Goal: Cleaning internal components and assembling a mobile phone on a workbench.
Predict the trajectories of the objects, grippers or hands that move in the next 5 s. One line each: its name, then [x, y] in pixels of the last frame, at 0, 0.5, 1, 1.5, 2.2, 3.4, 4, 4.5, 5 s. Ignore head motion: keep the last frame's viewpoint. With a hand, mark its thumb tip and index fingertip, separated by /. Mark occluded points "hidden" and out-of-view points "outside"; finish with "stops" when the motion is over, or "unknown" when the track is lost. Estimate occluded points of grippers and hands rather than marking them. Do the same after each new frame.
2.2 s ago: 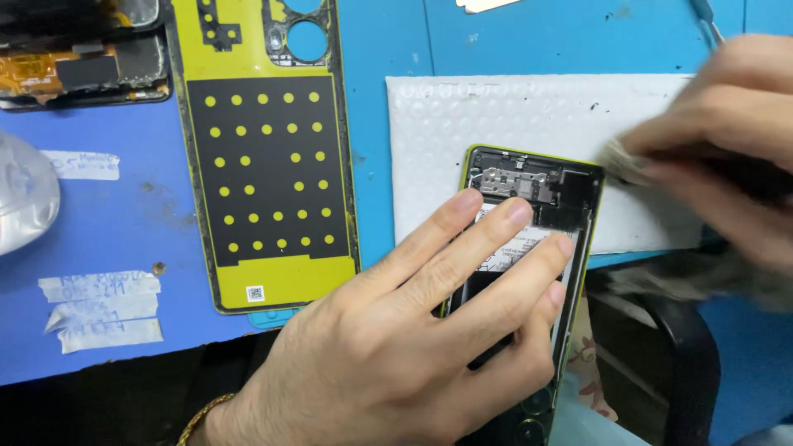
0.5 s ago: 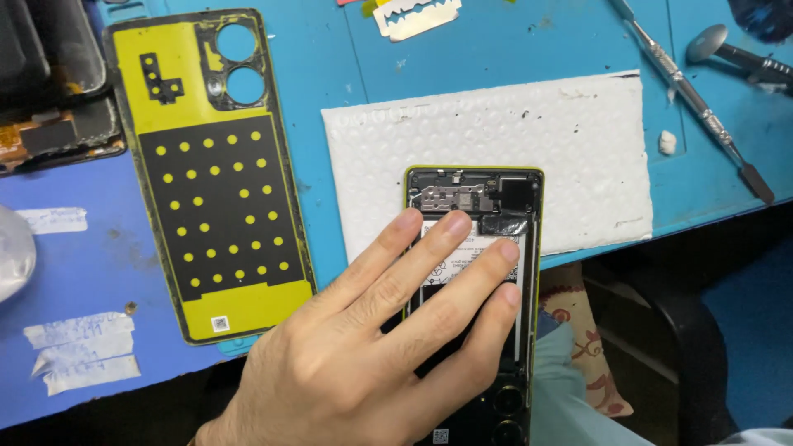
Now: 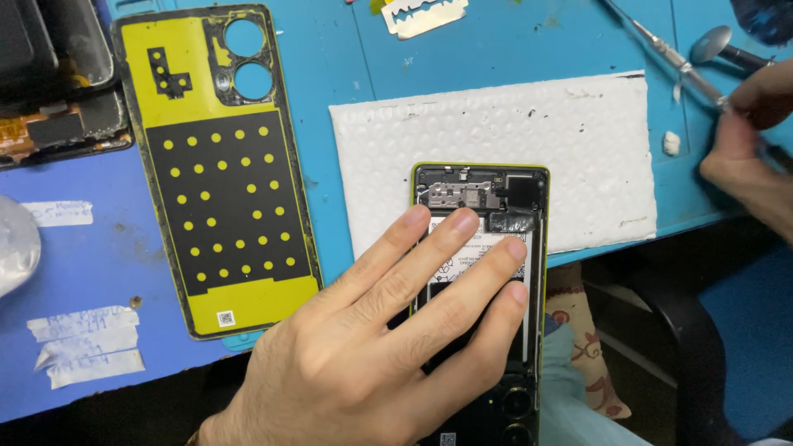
opened smartphone with yellow-green frame: [478, 313] [474, 296] [475, 283] [483, 284] [474, 288] stops
double-ended metal spatula tool: [696, 79] [604, 114] [450, 102] hidden [471, 176] [412, 170] [397, 173] [412, 176] [394, 175]
left hand: [488, 327]/[516, 298] [486, 311]/[503, 285] [488, 301]/[505, 277] [490, 301]/[506, 281] [483, 307]/[505, 283] [487, 292]/[500, 279] [489, 293]/[503, 282] stops
right hand: [724, 135]/[724, 113] [712, 137]/[688, 119] [686, 209]/[638, 191] [683, 212]/[660, 191] [563, 210]/[572, 207] [635, 191]/[574, 161] [631, 181]/[586, 167] [637, 183]/[584, 169] [615, 185]/[581, 173]

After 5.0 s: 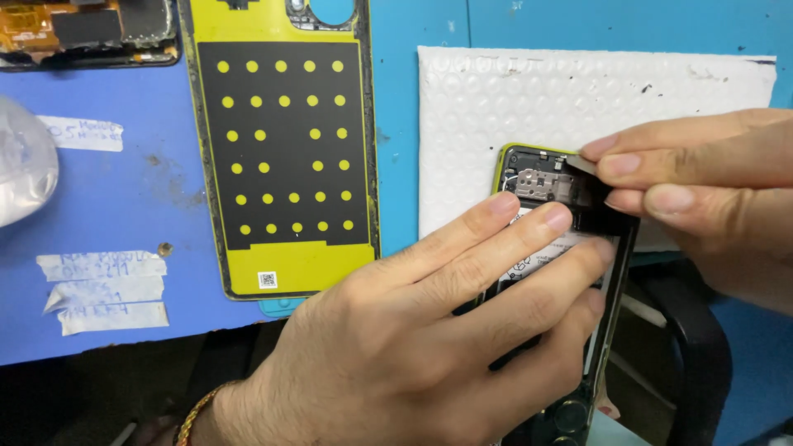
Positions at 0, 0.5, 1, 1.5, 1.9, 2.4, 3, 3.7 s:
double-ended metal spatula tool: [638, 196] [625, 195] [628, 197] [622, 195] [608, 195] [612, 197] [613, 196] [604, 195]
left hand: [563, 312]/[587, 302] [554, 312]/[575, 300] [555, 307]/[574, 300] [552, 305]/[572, 298] [549, 307]/[567, 301] [550, 310]/[572, 300] [549, 308]/[567, 301] [555, 309]/[573, 303]
right hand: [667, 193]/[633, 177] [634, 216]/[656, 211] [652, 174]/[627, 176] [637, 177]/[612, 167] [611, 209]/[623, 207] [621, 195]/[614, 205] [617, 209]/[637, 209] [599, 225]/[627, 217]

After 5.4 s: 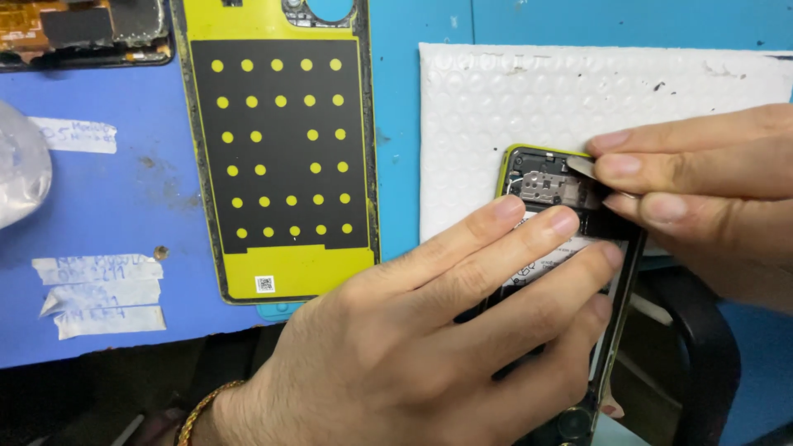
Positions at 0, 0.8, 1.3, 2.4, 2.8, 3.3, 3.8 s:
double-ended metal spatula tool: [634, 197] [630, 194] [633, 196] [608, 196] [574, 186] [670, 196] [671, 201]
right hand: [625, 214]/[671, 214] [649, 190]/[644, 176] [645, 192]/[638, 190] [594, 199]/[638, 216] [610, 206]/[647, 220] [667, 204]/[685, 194] [672, 213]/[660, 195]

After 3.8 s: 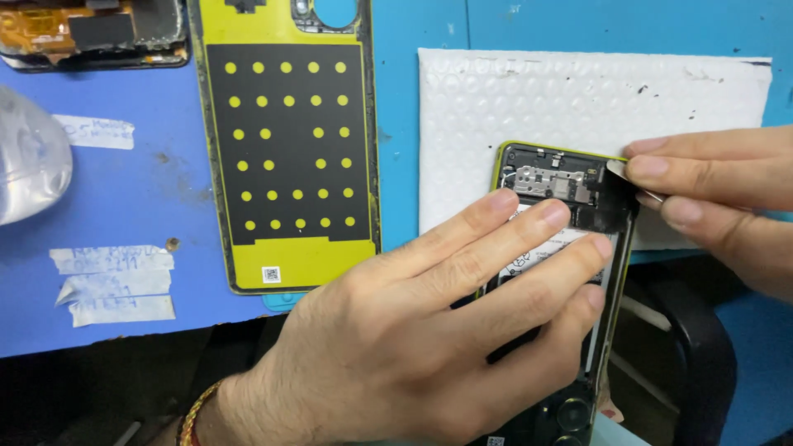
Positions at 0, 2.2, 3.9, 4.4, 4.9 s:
opened smartphone with yellow-green frame: [545, 301] [521, 309] [535, 319] [537, 320] [533, 297]
double-ended metal spatula tool: [663, 199] outside stops
grey cleaning cloth: hidden outside hidden hidden [746, 266]
left hand: [564, 309]/[581, 296] [512, 335]/[554, 305] [520, 339]/[570, 303] [531, 319]/[569, 300] [535, 302]/[571, 278]
right hand: [668, 213]/[654, 195] outside unknown

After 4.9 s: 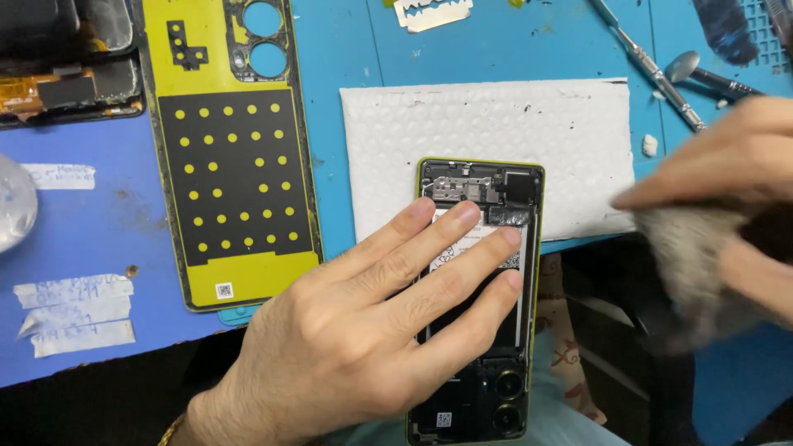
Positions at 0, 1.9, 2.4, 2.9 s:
opened smartphone with yellow-green frame: [473, 301] [444, 280] [451, 294] [456, 296]
grey cleaning cloth: [696, 263] hidden [589, 220] [591, 224]
left hand: [478, 306]/[502, 281] [453, 285]/[457, 275] [460, 297]/[469, 281] [461, 301]/[472, 279]

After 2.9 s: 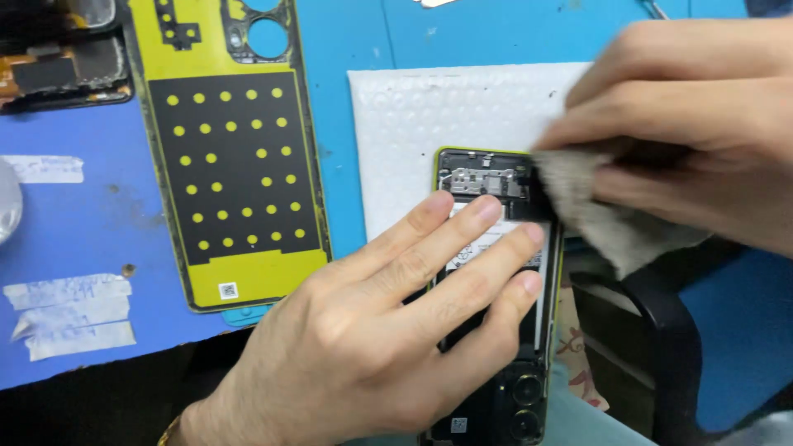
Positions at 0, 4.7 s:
grey cleaning cloth: [619, 213] [645, 198]
right hand: [631, 172]/[583, 145] [623, 219]/[636, 190]

